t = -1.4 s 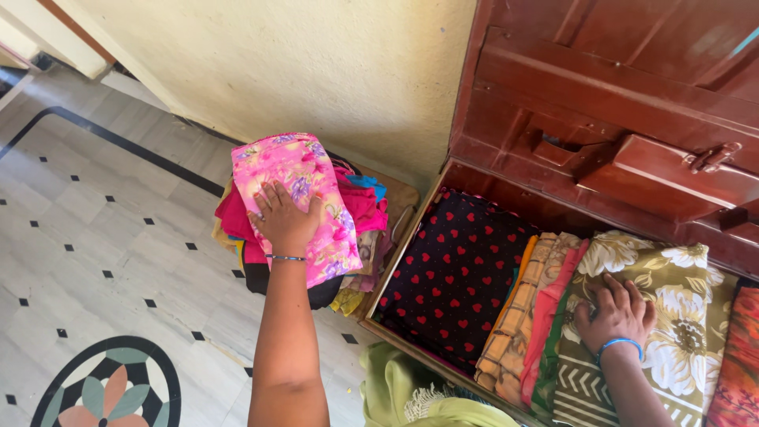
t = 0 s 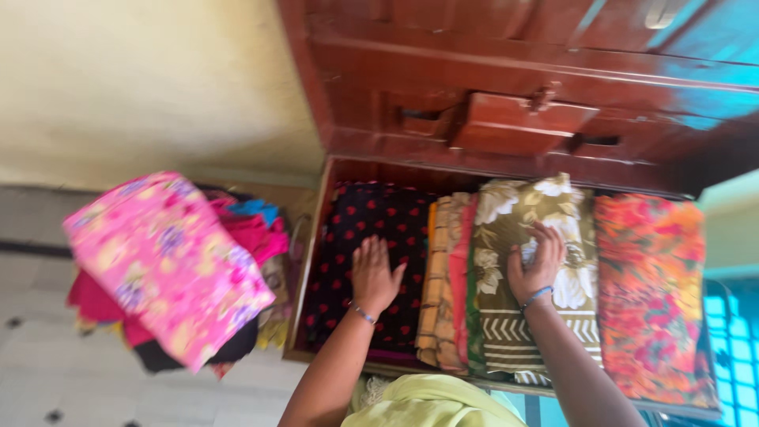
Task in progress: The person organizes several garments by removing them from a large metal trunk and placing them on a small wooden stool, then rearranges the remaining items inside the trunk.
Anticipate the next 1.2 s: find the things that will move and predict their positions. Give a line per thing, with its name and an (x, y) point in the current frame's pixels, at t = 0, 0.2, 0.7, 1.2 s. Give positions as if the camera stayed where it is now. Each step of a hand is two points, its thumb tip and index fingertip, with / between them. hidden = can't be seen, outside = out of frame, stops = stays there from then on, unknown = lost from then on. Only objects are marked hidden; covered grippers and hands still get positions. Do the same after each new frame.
left hand: (403, 263)/(380, 238) (396, 265)/(377, 242) (448, 300)/(448, 287) (421, 284)/(422, 280)
right hand: (517, 249)/(528, 231) (558, 270)/(592, 256) (527, 280)/(543, 269) (558, 280)/(599, 290)

